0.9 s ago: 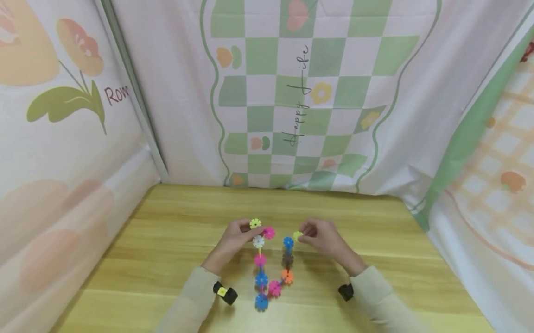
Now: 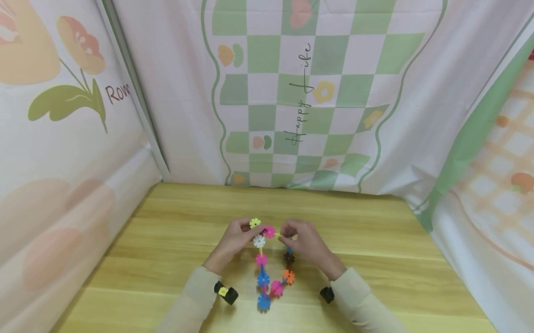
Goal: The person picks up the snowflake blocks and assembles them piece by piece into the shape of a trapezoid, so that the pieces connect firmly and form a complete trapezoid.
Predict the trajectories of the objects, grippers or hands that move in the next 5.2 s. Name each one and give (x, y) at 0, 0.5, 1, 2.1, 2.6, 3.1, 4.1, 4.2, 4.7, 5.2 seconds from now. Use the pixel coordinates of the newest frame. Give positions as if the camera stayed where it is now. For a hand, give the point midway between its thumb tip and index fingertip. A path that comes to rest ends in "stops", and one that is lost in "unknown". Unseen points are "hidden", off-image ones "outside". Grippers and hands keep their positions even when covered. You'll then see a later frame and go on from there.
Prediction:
multicolored snowflake block assembly: (272, 265) (273, 265) (273, 265) (290, 263) (295, 258) (295, 257) (294, 258) (294, 258) (292, 256) (288, 249)
yellow snowflake block: (279, 235) (277, 235) (278, 235) (281, 242) (280, 242) (279, 240) (277, 243) (278, 242) (272, 238) (268, 236)
left hand: (270, 229) (273, 231) (274, 229) (282, 241) (295, 247) (293, 243) (293, 245) (292, 245) (286, 240) (280, 235)
right hand: (290, 238) (289, 238) (292, 237) (296, 236) (294, 236) (295, 236) (290, 239) (292, 238) (330, 253) (323, 247)

